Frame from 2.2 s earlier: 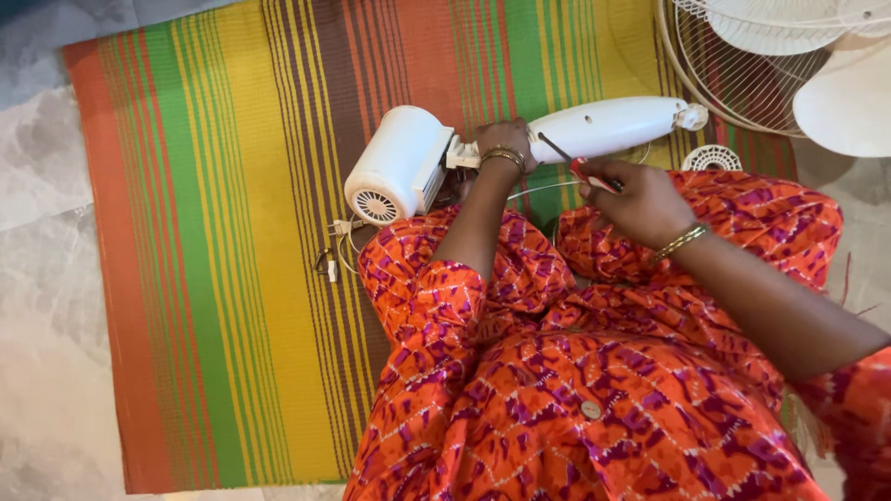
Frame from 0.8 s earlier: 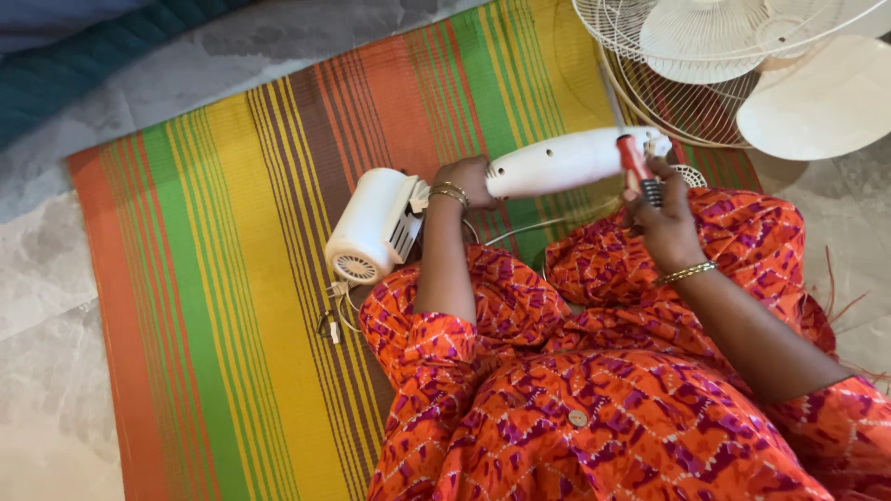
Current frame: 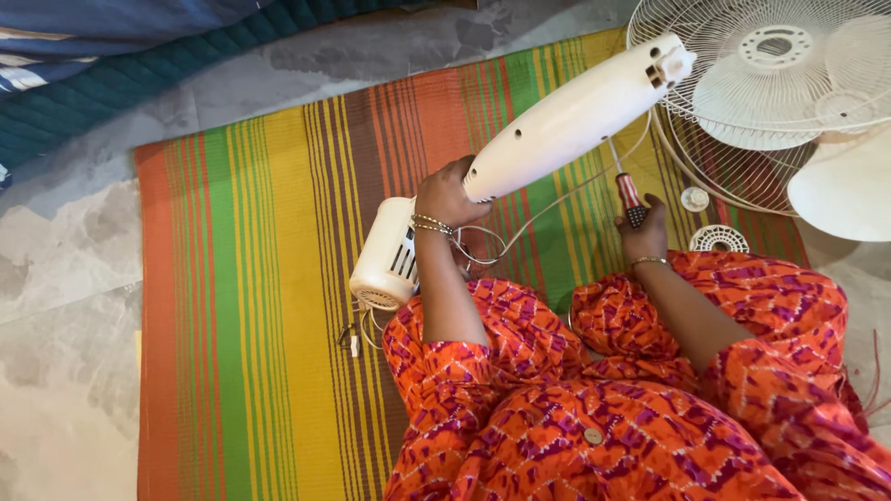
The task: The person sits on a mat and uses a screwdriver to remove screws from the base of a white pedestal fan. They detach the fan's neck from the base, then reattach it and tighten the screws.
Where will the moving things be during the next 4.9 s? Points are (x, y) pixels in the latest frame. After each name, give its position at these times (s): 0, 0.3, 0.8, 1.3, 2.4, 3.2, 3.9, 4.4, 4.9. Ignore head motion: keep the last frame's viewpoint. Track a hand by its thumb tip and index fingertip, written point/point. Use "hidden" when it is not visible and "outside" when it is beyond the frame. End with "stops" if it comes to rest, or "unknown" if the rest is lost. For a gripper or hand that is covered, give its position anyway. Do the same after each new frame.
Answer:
white fan neck with motor housing: (526, 147) (534, 147) (578, 185) (592, 165) (571, 174) (546, 182) (550, 183) (483, 148) (466, 143)
red-handled screwdriver: (625, 185) (601, 188) (591, 201) stops
left hand: (490, 198)/(479, 160) (497, 198)/(484, 162) (545, 223)/(533, 173) (510, 222)/(499, 181) (497, 219)/(469, 178) (490, 214)/(474, 183) (490, 209)/(488, 179) (469, 205)/(438, 178) (465, 200)/(433, 175)
right hand: (618, 218)/(650, 195) (594, 223)/(632, 184) (602, 216)/(580, 190) (618, 180)/(586, 170) (577, 201)/(582, 180) (556, 217)/(560, 197) (561, 220)/(565, 191) (574, 216)/(582, 181) (511, 244)/(514, 225)

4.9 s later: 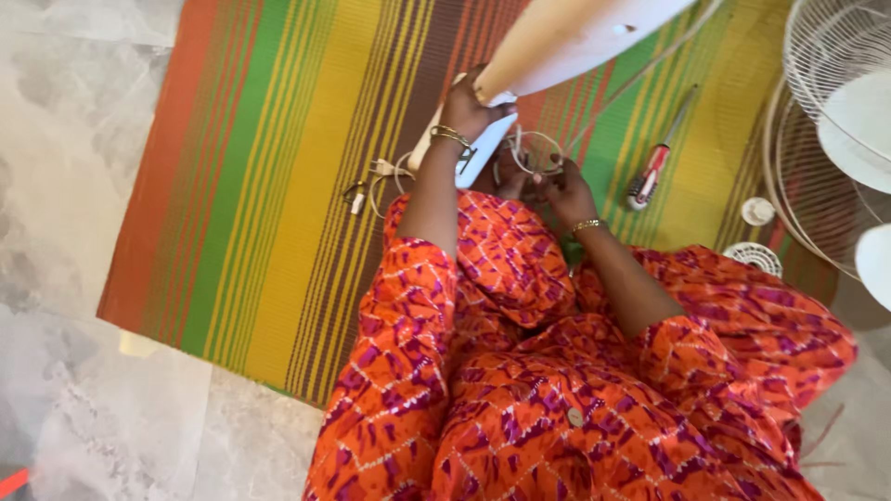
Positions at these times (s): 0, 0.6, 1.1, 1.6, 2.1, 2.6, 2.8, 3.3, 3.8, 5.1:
white fan neck with motor housing: (546, 45) (536, 64) (533, 85) (588, 91) (589, 128) (571, 154) (575, 152) (582, 155) (650, 134) (608, 139)
small white plastic knob: (358, 203) (358, 203) (358, 203) (358, 203) (358, 203) (358, 203) (358, 203) (358, 203) (367, 178) (498, 133)
left hand: (516, 112)/(493, 69) (512, 119)/(488, 76) (524, 122)/(505, 86) (539, 129)/(523, 88) (505, 124)/(502, 96) (461, 157)/(455, 133) (471, 151)/(461, 129) (395, 155)/(386, 141) (363, 183)/(354, 174) (485, 138)/(496, 112)
right hand: (540, 181)/(552, 162) (582, 154)/(603, 135) (668, 128)/(682, 105) (715, 121)/(804, 76) (718, 173)/(838, 134) (707, 192)/(810, 153) (684, 198)/(813, 136) (715, 151)/(796, 138) (774, 142)/(793, 147) (800, 109)/(835, 113)

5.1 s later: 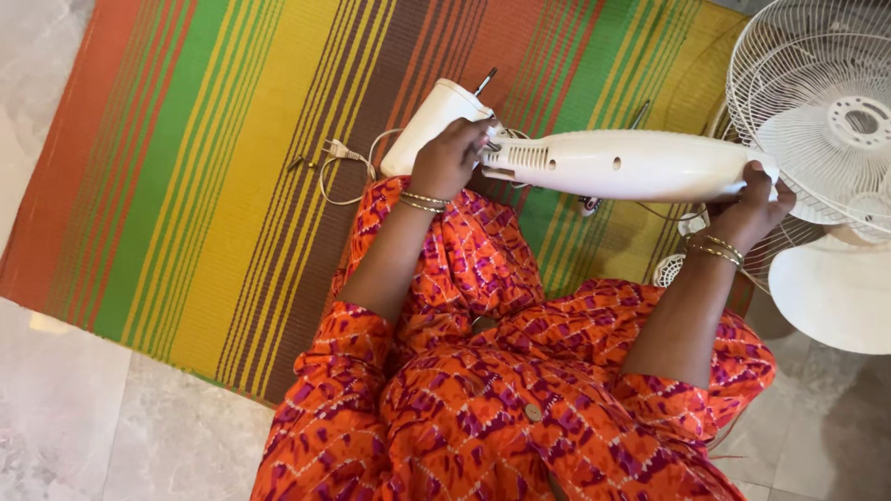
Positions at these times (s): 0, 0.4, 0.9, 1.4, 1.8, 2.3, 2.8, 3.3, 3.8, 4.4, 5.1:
white fan neck with motor housing: (592, 164) (593, 165) (587, 165) (589, 165) (586, 163) (571, 156) (573, 159) (577, 160) (591, 166) (573, 158) (571, 164)
small white plastic knob: (490, 142) (500, 142) hidden hidden hidden (512, 187) (553, 196) (545, 199) stops
metal bolt: (297, 163) (297, 163) (297, 163) (297, 163) (297, 163) (297, 163) (297, 163) (297, 163) (268, 152) (464, 99) (472, 133)
left hand: (476, 144)/(491, 120) (486, 148)/(501, 130) (491, 152)/(506, 124) (496, 144)/(505, 121) (484, 124)/(483, 104) (505, 195)/(508, 187) (544, 208)/(556, 201) (323, 154)/(319, 131) (301, 153)/(288, 147) (485, 103)/(479, 89) (477, 133)/(465, 127)
right hand: (756, 166)/(780, 173) (754, 169)/(778, 176) (748, 171)/(766, 177) (750, 174)/(766, 179) (742, 171)/(760, 176) (726, 165)/(743, 175) (726, 173)/(753, 177) (732, 174)/(758, 180) (745, 184)/(772, 193) (731, 173)/(755, 175) (731, 172)/(749, 178)

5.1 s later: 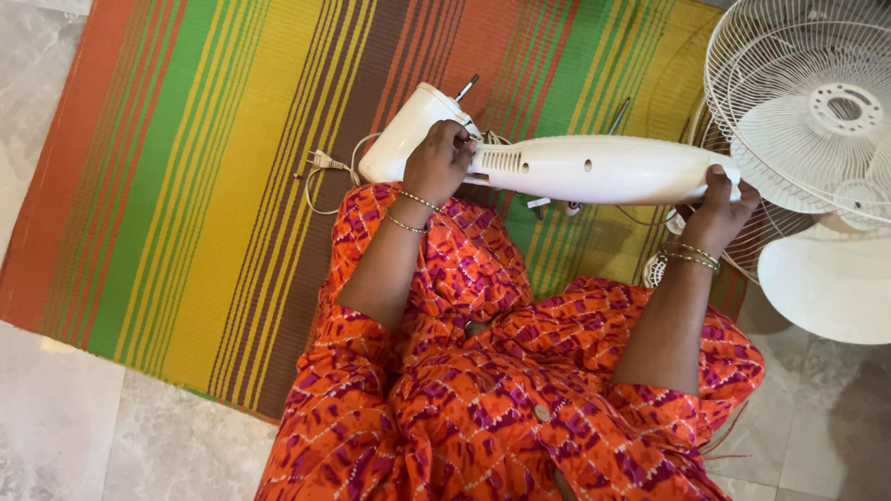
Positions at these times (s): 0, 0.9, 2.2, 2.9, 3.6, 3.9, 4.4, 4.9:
white fan neck with motor housing: (564, 168) (564, 170) (576, 188) (586, 198) (547, 209) (525, 206) stops
metal bolt: (466, 143) (460, 143) (487, 171) (490, 174) (494, 177) (490, 171) hidden hidden
left hand: (472, 143)/(460, 138) (475, 147)/(460, 139) (482, 164)/(490, 154) (505, 175)/(505, 172) (493, 173)/(501, 162) (487, 171)/(497, 161) (496, 184)/(504, 180) (490, 180)/(501, 181)
right hand: (720, 169)/(738, 174) (715, 170)/(738, 174) (718, 191)/(719, 194) (709, 208)/(698, 204) (551, 189)/(556, 170) (515, 227)/(519, 190) (508, 225)/(517, 182) (509, 224)/(518, 182)

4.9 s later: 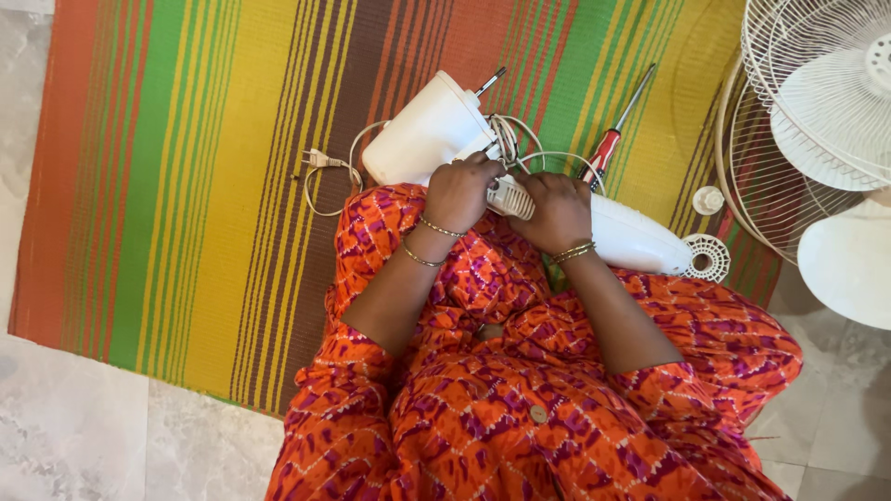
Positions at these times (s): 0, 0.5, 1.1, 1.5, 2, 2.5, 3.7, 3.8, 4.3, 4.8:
white fan neck with motor housing: (523, 200) (517, 203) (511, 203) (507, 201) (513, 202) (510, 201) (577, 212) (580, 210) (586, 209) (577, 202)
left hand: (487, 178)/(499, 178) (489, 194)/(494, 190) (497, 191)/(489, 186) (498, 175)/(483, 171) (497, 188)/(495, 184) (487, 193)/(501, 184) (469, 154)/(489, 157) (473, 146)/(492, 151) (475, 123)/(497, 125) (471, 125)/(494, 122)
right hand: (511, 221)/(518, 176) (507, 221)/(518, 181) (504, 222)/(515, 182) (500, 223)/(513, 182) (501, 220)/(513, 179) (499, 217)/(509, 167) (497, 210)/(502, 163) (494, 208)/(498, 157) (497, 175)/(504, 164) (494, 163)/(507, 156)

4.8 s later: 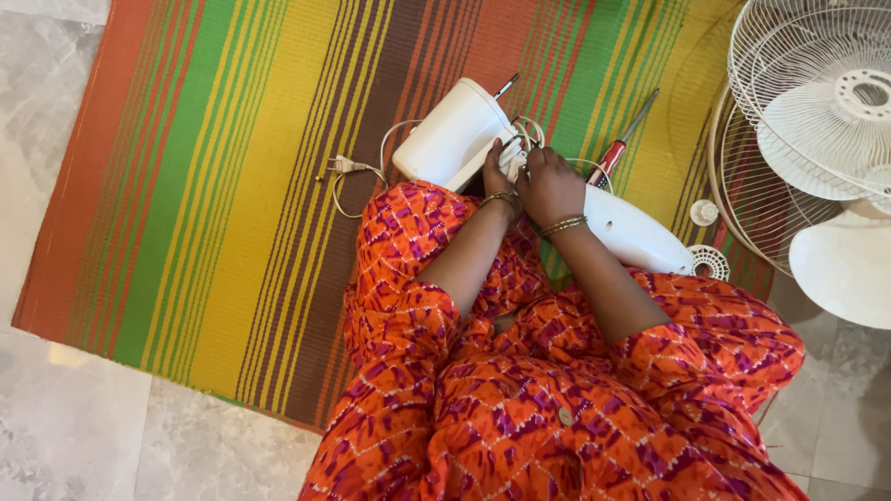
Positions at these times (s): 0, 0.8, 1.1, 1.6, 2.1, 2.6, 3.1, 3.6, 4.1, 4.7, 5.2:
white fan neck with motor housing: (596, 213) (550, 203) (598, 211) (592, 211) (596, 208) (556, 191) (576, 192) (577, 198) (580, 196) (645, 175) (767, 126)
left hand: (495, 140)/(517, 139) (485, 140)/(513, 140) (482, 141)/(510, 140) (474, 142)/(497, 139) (483, 144)/(507, 141) (493, 140)/(507, 156) (489, 99)/(432, 69) (461, 100)/(433, 120) (482, 136)/(441, 108) (500, 150)/(462, 118) (561, 211)/(558, 196)
right hand: (522, 172)/(535, 166) (525, 165)/(536, 157) (521, 166)/(524, 157) (508, 164)/(527, 168) (513, 170)/(526, 167) (561, 153)/(567, 168) (548, 177)/(532, 193) (556, 178)/(528, 177) (548, 171)/(529, 167) (589, 165)/(574, 156) (667, 167)/(689, 152)

